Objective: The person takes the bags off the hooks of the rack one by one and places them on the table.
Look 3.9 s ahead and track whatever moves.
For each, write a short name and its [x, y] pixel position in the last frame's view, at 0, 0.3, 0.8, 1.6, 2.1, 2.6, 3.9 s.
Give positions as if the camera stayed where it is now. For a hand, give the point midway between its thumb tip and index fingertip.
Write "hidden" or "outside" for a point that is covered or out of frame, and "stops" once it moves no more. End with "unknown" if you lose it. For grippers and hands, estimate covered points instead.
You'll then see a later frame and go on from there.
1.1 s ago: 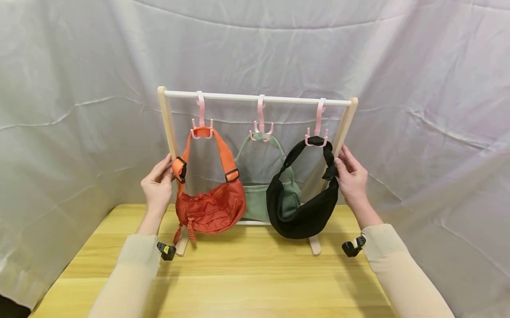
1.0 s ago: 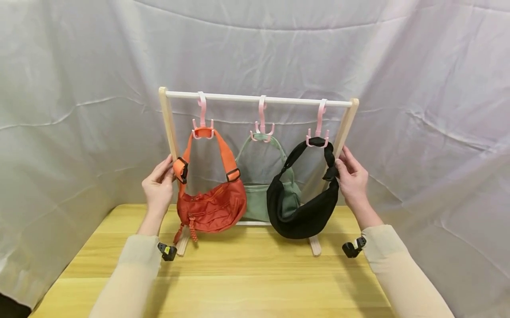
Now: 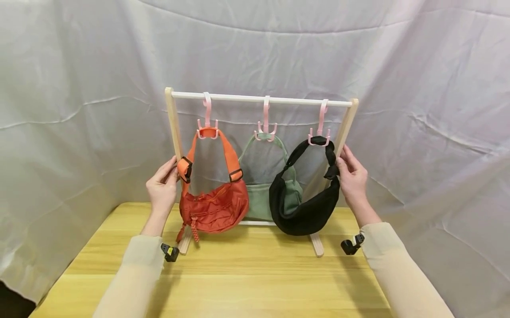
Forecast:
left hand: [178, 163] [178, 163] [175, 165] [177, 163] [178, 157] [184, 148] [205, 118]
right hand: [342, 151] [343, 150] [344, 152] [342, 152] [326, 155] [308, 159] [266, 161]

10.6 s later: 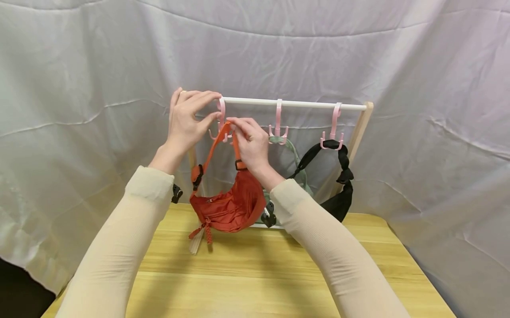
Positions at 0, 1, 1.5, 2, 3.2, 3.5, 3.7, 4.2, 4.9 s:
left hand: [222, 105] [223, 105] [222, 105] [222, 104] [219, 108] [212, 115] [211, 124] [208, 152] [212, 187]
right hand: [231, 122] [226, 126] [224, 128] [225, 129] [235, 140] [239, 142] [243, 144] [252, 149] [265, 152]

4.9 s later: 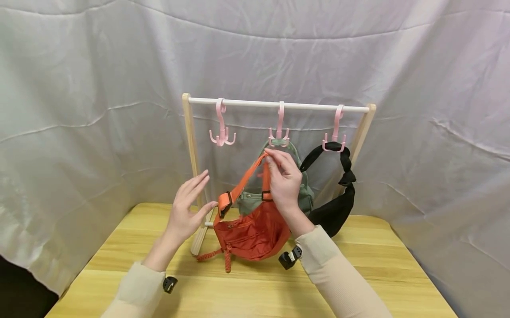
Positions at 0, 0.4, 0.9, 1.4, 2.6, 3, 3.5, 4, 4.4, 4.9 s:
left hand: [214, 189] [218, 207] [220, 221] [226, 224] [209, 218] [203, 214] [201, 205] stops
right hand: [267, 154] [270, 155] [270, 156] [272, 154] [290, 170] [290, 184] [289, 205] [282, 217] [282, 223] [279, 233]

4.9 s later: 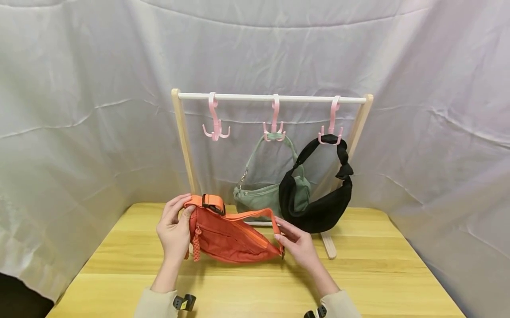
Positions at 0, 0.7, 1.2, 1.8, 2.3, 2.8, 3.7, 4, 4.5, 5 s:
left hand: [193, 202] [191, 201] [188, 202] [168, 207] [146, 211] [123, 217] [100, 223] [101, 225] [102, 237] [102, 244]
right hand: [277, 228] [268, 242] [272, 237] [264, 236] [246, 237] [223, 241] [198, 238] [195, 239] [193, 245] [195, 244]

